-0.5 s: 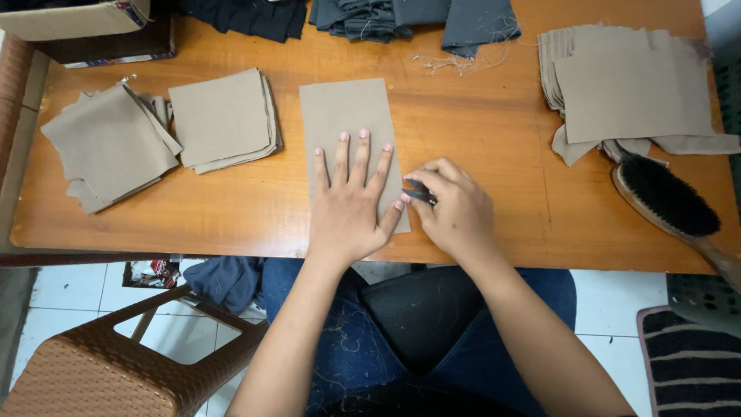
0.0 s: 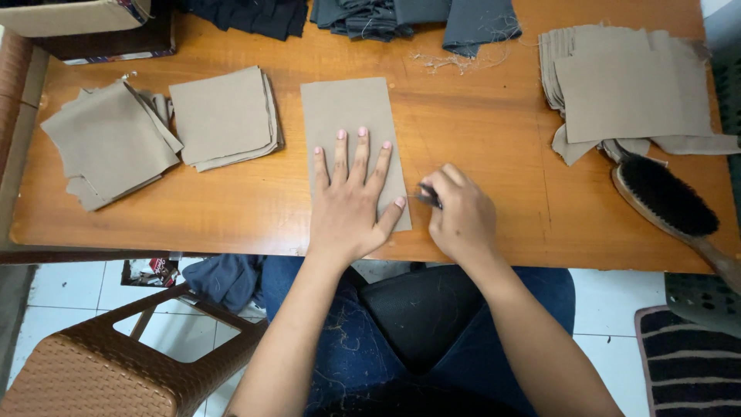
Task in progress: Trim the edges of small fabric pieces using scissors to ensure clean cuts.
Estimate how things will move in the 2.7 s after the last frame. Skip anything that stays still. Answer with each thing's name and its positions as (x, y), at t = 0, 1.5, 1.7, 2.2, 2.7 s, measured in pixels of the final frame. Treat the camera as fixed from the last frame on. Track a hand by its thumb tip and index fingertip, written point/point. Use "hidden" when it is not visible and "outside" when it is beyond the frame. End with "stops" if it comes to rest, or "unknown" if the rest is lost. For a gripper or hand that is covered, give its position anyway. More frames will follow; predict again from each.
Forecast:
tan rectangular fabric piece: (353, 151) (416, 261) (427, 332) outside outside
black thread snips: (430, 196) (498, 347) (532, 386) outside outside
left hand: (402, 201)/(389, 145) (429, 323)/(423, 307) (448, 362)/(444, 365) outside outside
right hand: (434, 201)/(426, 196) (472, 345)/(470, 349) (504, 389)/(499, 385) outside outside

